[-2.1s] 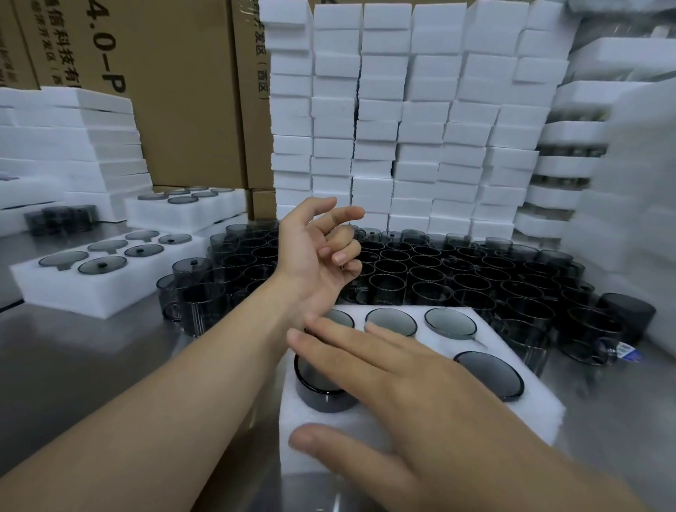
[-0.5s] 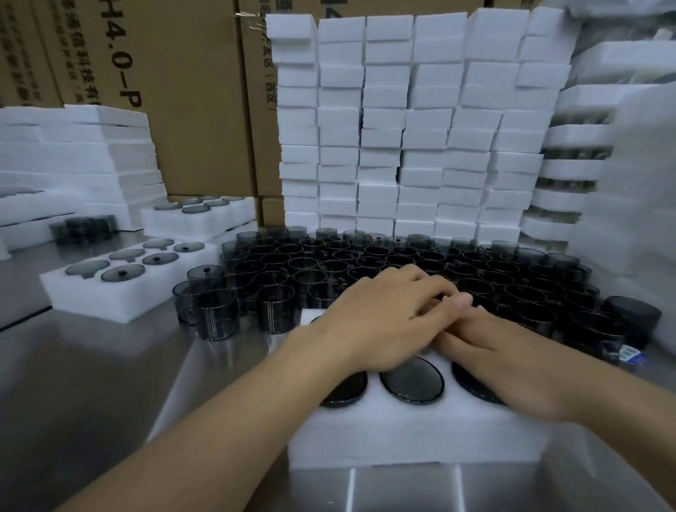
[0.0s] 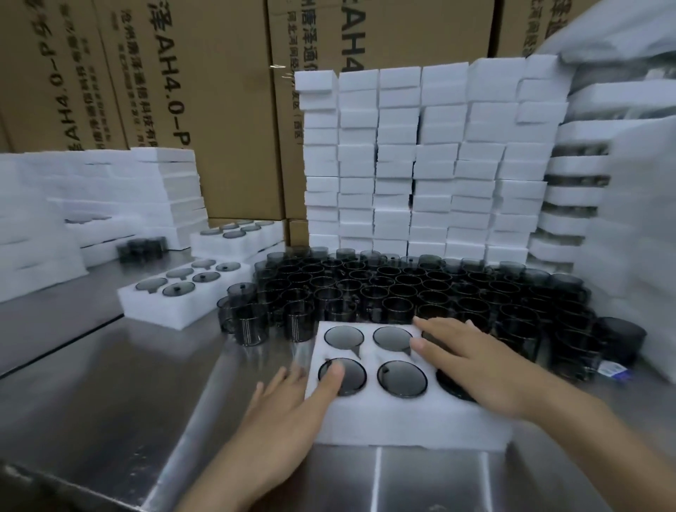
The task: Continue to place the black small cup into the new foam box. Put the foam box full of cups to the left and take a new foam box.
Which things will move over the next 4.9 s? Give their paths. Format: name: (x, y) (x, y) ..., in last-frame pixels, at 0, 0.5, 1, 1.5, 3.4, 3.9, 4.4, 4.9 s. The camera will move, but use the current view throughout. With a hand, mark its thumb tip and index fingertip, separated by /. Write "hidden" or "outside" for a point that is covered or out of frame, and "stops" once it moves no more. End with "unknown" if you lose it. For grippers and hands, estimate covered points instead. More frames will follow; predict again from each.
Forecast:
white foam box filled with six cups: (407, 385) (372, 361) (160, 227) (179, 251) hidden hidden (188, 266) (181, 267)
white six-hole foam box: hidden hidden hidden hidden outside outside outside (388, 338)
small black glass cup: (343, 377) (309, 370) (122, 218) (162, 241) hidden hidden (170, 262) (170, 262)
left hand: (333, 349)/(337, 343) (317, 346)/(285, 310) (122, 213)/(124, 225) (143, 233)/(115, 259) unknown
right hand: (418, 339)/(408, 313) (441, 300)/(413, 284) (368, 397)/(355, 337) (365, 405)/(353, 346) (413, 329)/(405, 305) outside outside (294, 380)/(284, 331)

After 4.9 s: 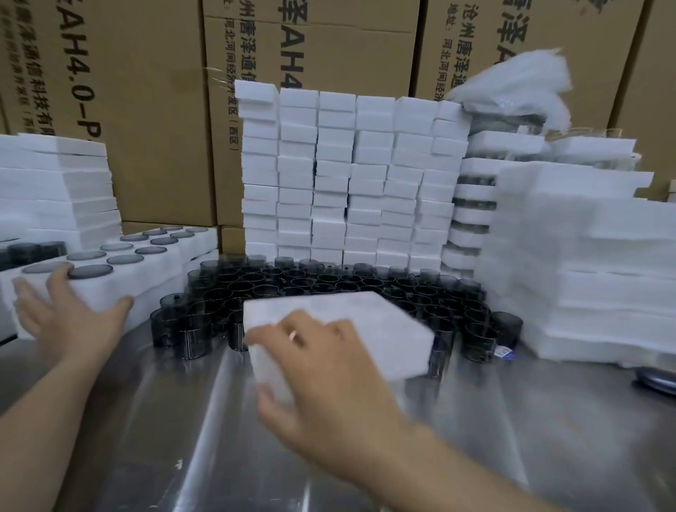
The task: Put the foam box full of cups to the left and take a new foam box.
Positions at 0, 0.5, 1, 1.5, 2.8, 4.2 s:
white six-hole foam box: (343, 338) (332, 354) (348, 382) (369, 391) stops
small black glass cup: (435, 359) (435, 359) (435, 359) hidden (435, 348) (387, 287)
left hand: (131, 299)/(73, 269) (129, 299)/(72, 269) (126, 299)/(71, 270) (137, 287)/(92, 255) (296, 313)/(302, 311) (365, 283)/(365, 270)
right hand: (260, 383)/(248, 338) (290, 414)/(295, 389) (406, 426)/(383, 410) (402, 376)/(405, 378) (414, 358)/(418, 332) (378, 305)/(396, 259)

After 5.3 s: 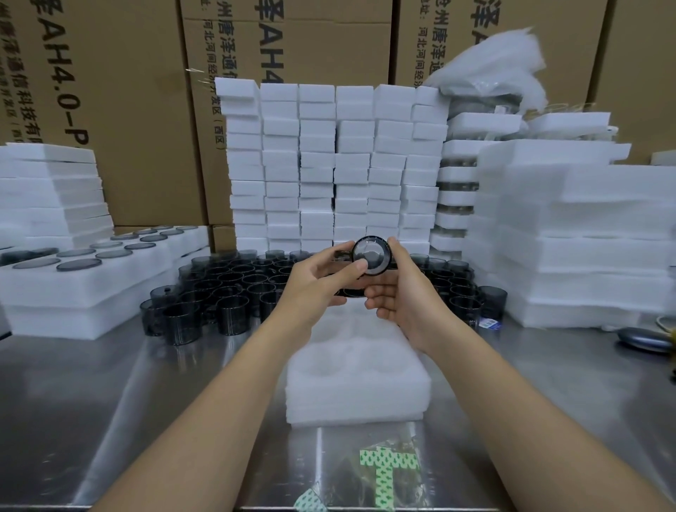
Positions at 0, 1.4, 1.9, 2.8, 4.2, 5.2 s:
small black glass cup: (371, 255) (348, 251) (347, 253) (394, 261) (370, 307) (368, 312)
left hand: (362, 257)/(357, 239) (331, 231)/(354, 240) (333, 229)/(354, 239) (332, 293)/(338, 282) (347, 296)/(348, 308) (353, 303)/(351, 301)
right hand: (387, 240)/(358, 285) (362, 255)/(327, 273) (360, 257)/(329, 268) (384, 256)/(400, 243) (377, 299)/(378, 303) (363, 294)/(370, 301)

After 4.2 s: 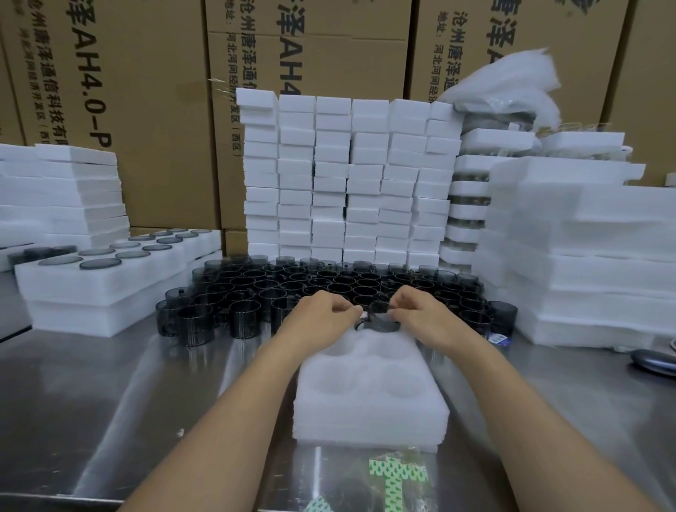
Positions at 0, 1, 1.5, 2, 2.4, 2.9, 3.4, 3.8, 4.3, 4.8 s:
small black glass cup: (475, 324) (475, 324) (472, 334) (396, 273) (366, 275) (357, 255) (356, 256) (352, 250) (366, 283) (356, 281)
left hand: (358, 306)/(359, 317) (364, 313)/(361, 311) (350, 313)/(361, 312) (361, 284)/(359, 253) (368, 295)/(364, 253) (378, 272)/(343, 242) (374, 270)/(348, 235) (370, 261)/(345, 239) (347, 248)/(366, 272) (339, 263)/(348, 281)
right hand: (387, 310)/(389, 313) (375, 304)/(380, 311) (469, 333)/(474, 334) (386, 291)/(397, 263) (376, 299)/(376, 243) (375, 264)/(355, 252) (374, 258)/(363, 272) (373, 265)/(370, 259) (380, 272)/(383, 294) (376, 282)/(391, 303)

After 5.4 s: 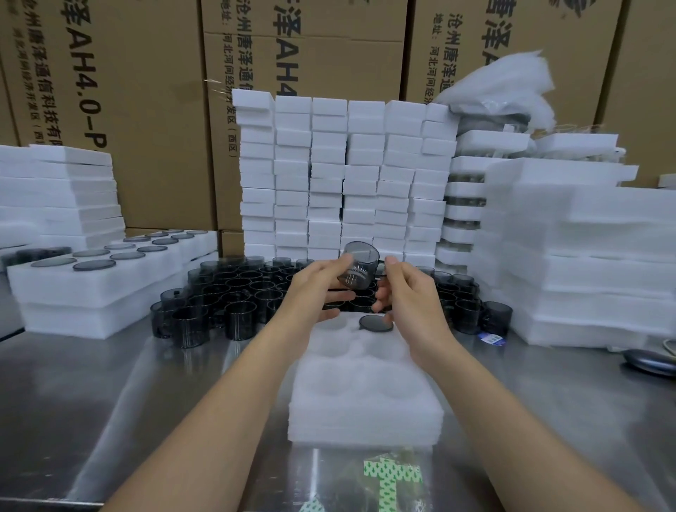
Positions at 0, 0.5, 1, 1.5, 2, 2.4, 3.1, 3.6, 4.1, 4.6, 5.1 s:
small black glass cup: (359, 266) (359, 251) (360, 260) (360, 263) (356, 266) (358, 268) (335, 311) (337, 315) hidden hidden hidden
left hand: (350, 252)/(353, 265) (352, 254)/(356, 250) (345, 248)/(359, 254) (333, 241)/(357, 253) (348, 248)/(352, 250) (346, 253)/(356, 255) (353, 299)/(340, 279) (345, 320)/(344, 303) (375, 321)/(368, 302) (365, 308)/(369, 315) (365, 308)/(370, 315)
right hand: (389, 258)/(379, 289) (372, 260)/(351, 268) (356, 275)/(369, 269) (362, 272)/(359, 266) (367, 269)/(341, 282) (347, 288)/(363, 263) (394, 280)/(389, 278) (408, 284)/(403, 282) (418, 328)/(397, 309) (421, 323)/(415, 303) (410, 314)/(411, 317)

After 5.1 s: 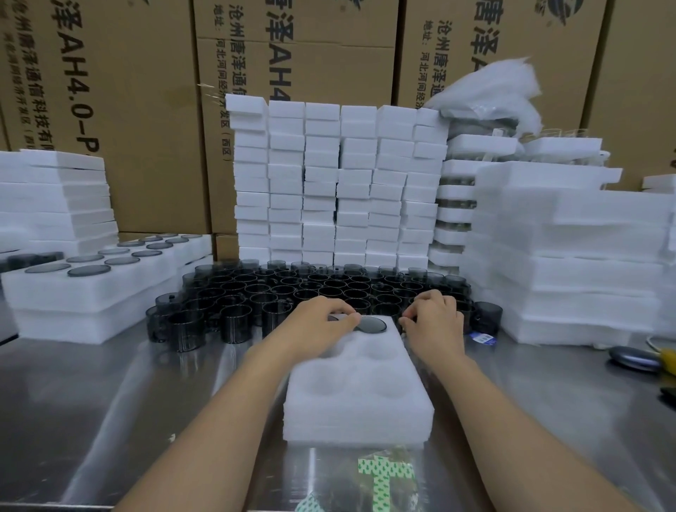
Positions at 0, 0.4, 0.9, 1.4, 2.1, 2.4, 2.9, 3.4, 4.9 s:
small black glass cup: (415, 320) (385, 289) (359, 275) (344, 279) (345, 275) (343, 266) (350, 261) (347, 268) (331, 293)
left hand: (359, 310)/(363, 316) (353, 310)/(360, 309) (353, 272)/(359, 280) (333, 255)/(342, 273) (353, 300)/(342, 263) (358, 287)/(340, 256) (354, 257)/(362, 264) (330, 239)/(348, 247) (338, 276)/(339, 267)
right hand: (403, 315)/(404, 318) (401, 284)/(399, 285) (386, 267)/(376, 271) (370, 271)/(366, 271) (359, 298)/(364, 266) (361, 283)/(363, 264) (359, 263)/(342, 279) (358, 271)/(332, 281) (355, 277)/(354, 282)

